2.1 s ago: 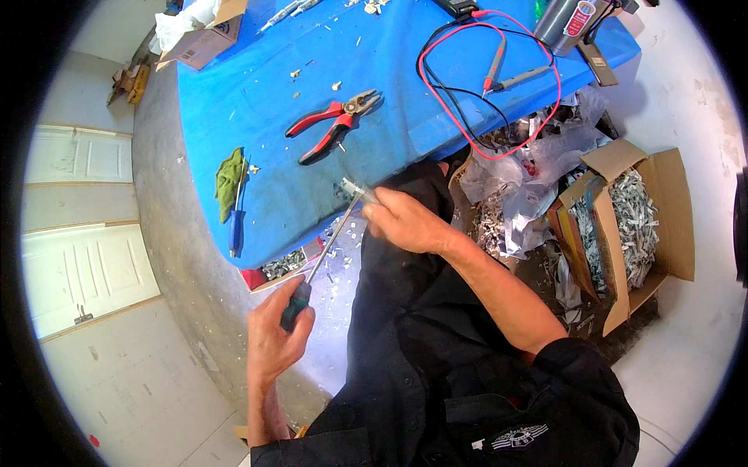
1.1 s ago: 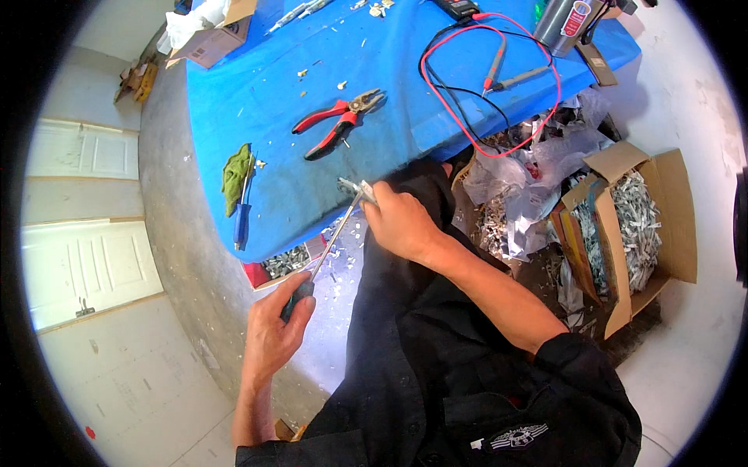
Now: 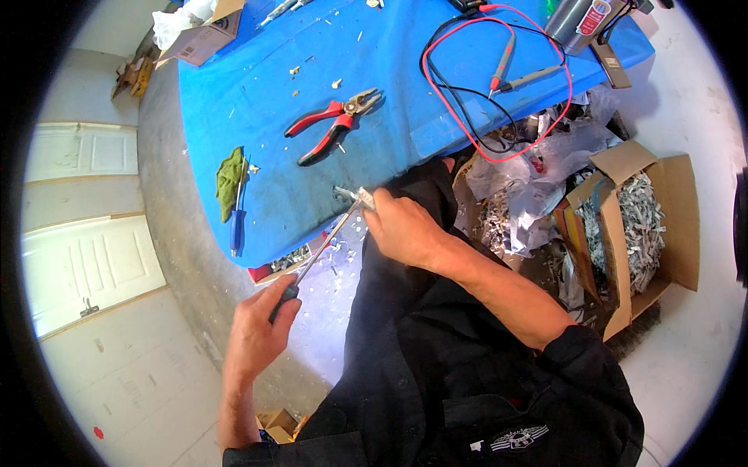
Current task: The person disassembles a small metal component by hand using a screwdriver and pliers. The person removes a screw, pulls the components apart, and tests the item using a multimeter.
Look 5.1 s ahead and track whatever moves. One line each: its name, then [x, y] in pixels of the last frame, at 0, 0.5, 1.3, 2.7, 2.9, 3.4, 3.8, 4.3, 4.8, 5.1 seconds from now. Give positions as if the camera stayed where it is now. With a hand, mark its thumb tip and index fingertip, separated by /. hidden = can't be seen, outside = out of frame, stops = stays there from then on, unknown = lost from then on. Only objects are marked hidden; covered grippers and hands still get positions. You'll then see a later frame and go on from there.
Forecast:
long screwdriver with teal and black handle: [312, 263] [321, 270] [322, 268] [327, 266] [330, 267] [339, 262] [335, 259] [327, 251] [326, 263] [322, 262]
left hand: [293, 302]/[292, 275] [306, 316]/[304, 292] [308, 311]/[312, 299] [320, 305]/[317, 293] [321, 302]/[325, 298] [336, 293]/[346, 295] [330, 292]/[327, 283] [319, 271]/[317, 277] [316, 296]/[314, 283] [310, 294]/[306, 276]

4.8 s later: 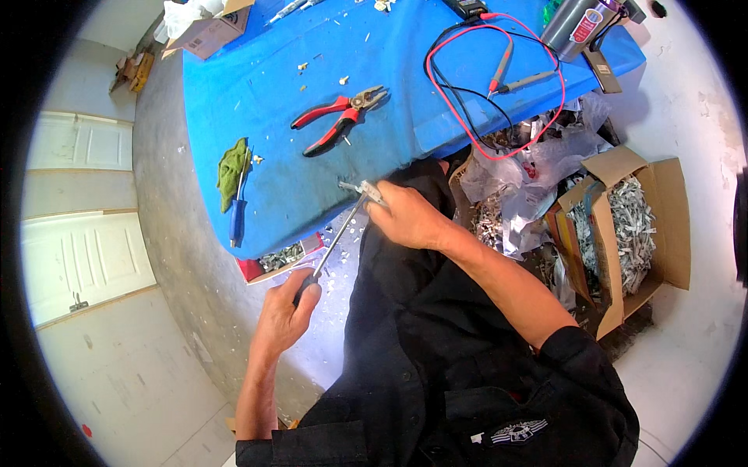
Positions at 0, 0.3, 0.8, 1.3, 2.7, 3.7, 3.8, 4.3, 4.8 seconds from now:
long screwdriver with teal and black handle: [326, 255] [322, 253] [319, 248] [314, 250] [334, 278] [343, 273] [344, 273] [351, 265] [354, 262]
left hand: [316, 287]/[313, 274] [309, 285]/[305, 267] [301, 281]/[299, 262] [301, 277]/[292, 269] [329, 318]/[323, 306] [339, 311]/[332, 302] [342, 311]/[335, 301] [353, 301]/[341, 287] [354, 297]/[350, 284]
right hand: [368, 206]/[380, 203] [372, 208]/[382, 203] [378, 211]/[378, 199] [369, 213]/[384, 204] [376, 213]/[373, 196] [375, 206]/[369, 192] [375, 206]/[370, 192] [375, 200]/[372, 190] [380, 194]/[373, 184]

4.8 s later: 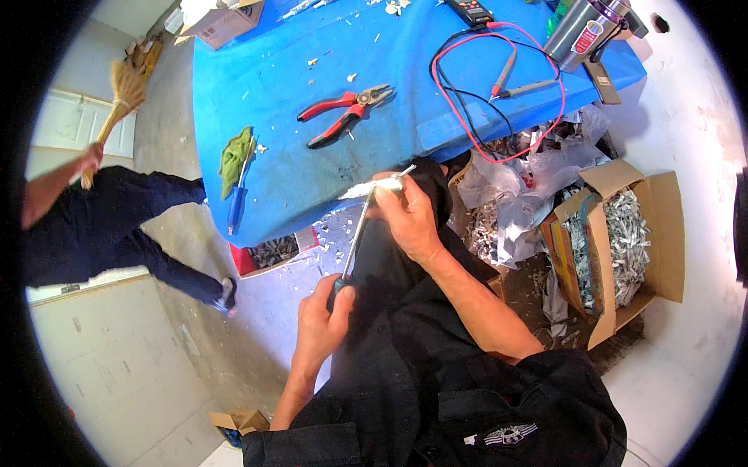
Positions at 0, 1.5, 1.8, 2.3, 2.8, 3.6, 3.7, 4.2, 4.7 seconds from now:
long screwdriver with teal and black handle: [349, 256] [332, 249] [339, 255] [354, 264] [358, 263] stops
small silver cylindrical metal component: [378, 186] [390, 169] [393, 174] [385, 187] [385, 183] [394, 176] stops
left hand: [348, 291]/[345, 278] [353, 291]/[360, 291] [346, 296]/[344, 277] [345, 309]/[342, 283] [351, 306]/[347, 279] [361, 302]/[355, 273] stops
right hand: [380, 189]/[374, 180] [392, 181]/[376, 172] [404, 177]/[382, 175] [391, 193]/[380, 192] [388, 189]/[374, 193] [394, 182]/[384, 206] [393, 183]/[384, 206] [391, 185]/[383, 207] [396, 179]/[377, 197]

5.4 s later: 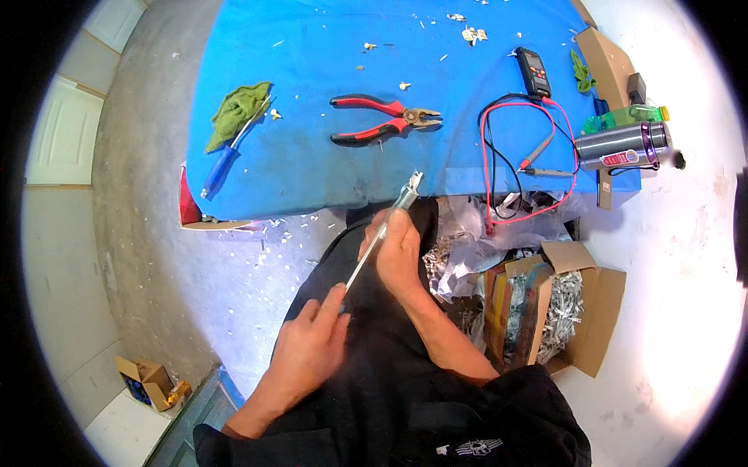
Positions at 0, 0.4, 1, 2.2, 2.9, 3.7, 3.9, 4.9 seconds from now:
long screwdriver with teal and black handle: [354, 273] [349, 273] [347, 269] [352, 268] [369, 268] [351, 279] [350, 283] [345, 287]
small silver cylindrical metal component: [402, 204] [405, 202] [406, 202] [411, 199] [413, 195] [406, 216] [402, 226] [402, 224]
left hand: [342, 318]/[338, 287] [338, 314]/[335, 282] [335, 309]/[333, 278] [342, 298]/[344, 272] [363, 300]/[360, 273] [337, 318]/[336, 288] [336, 318]/[335, 290] [333, 321]/[331, 294]
right hand: [400, 209]/[375, 222] [402, 208]/[376, 221] [402, 208]/[376, 220] [406, 209]/[382, 224] [410, 204]/[386, 218] [440, 203]/[408, 199] [431, 204]/[407, 212] [420, 214]/[397, 212]

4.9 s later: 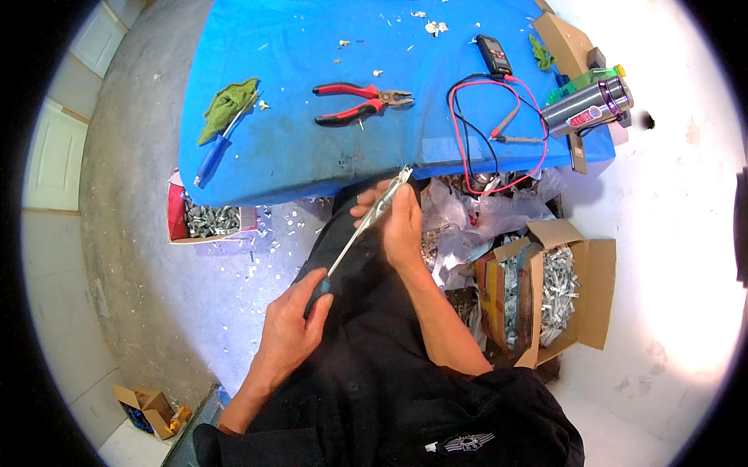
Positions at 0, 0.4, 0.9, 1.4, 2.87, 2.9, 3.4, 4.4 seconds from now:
long screwdriver with teal and black handle: [337, 263] [344, 256] [339, 241] [321, 242] [322, 243] [322, 243] [330, 247] [316, 239]
small silver cylindrical metal component: [386, 198] [382, 187] [373, 179] [378, 173] [380, 185] [379, 185] [380, 178] [373, 182]
left hand: [328, 299]/[323, 271] [334, 300]/[331, 265] [331, 289]/[326, 255] [312, 288]/[303, 261] [298, 287]/[302, 255] [298, 286]/[302, 254] [317, 292]/[314, 254] [294, 278]/[297, 244]
right hand: [402, 186]/[379, 189] [394, 178]/[368, 176] [367, 176]/[345, 187] [381, 179]/[360, 187] [391, 187]/[364, 191] [390, 187]/[363, 192] [378, 186]/[361, 197] [362, 199]/[372, 203]

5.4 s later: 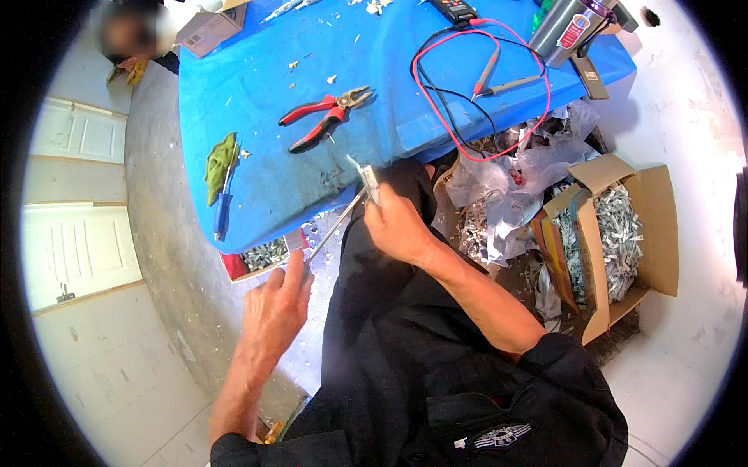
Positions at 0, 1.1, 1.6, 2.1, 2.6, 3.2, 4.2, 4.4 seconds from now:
long screwdriver with teal and black handle: [316, 251] [342, 232] [312, 245] [291, 224] [320, 232] [325, 227] [291, 257] [325, 280]
small silver cylindrical metal component: [370, 184] [373, 181] [354, 190] [320, 248] [335, 261] [341, 263] [346, 239] [348, 221]
left hand: [307, 282]/[298, 256] [335, 264]/[329, 247] [319, 284]/[316, 270] [322, 267]/[307, 248] [333, 276]/[325, 265] [337, 272]/[326, 261] [311, 293]/[302, 282] [329, 320]/[319, 300]
right hand: [367, 204]/[377, 204] [375, 188]/[373, 211] [351, 214]/[349, 197] [327, 277]/[323, 255] [332, 270]/[334, 261] [336, 258]/[338, 257] [346, 221]/[342, 221] [355, 206]/[350, 203]

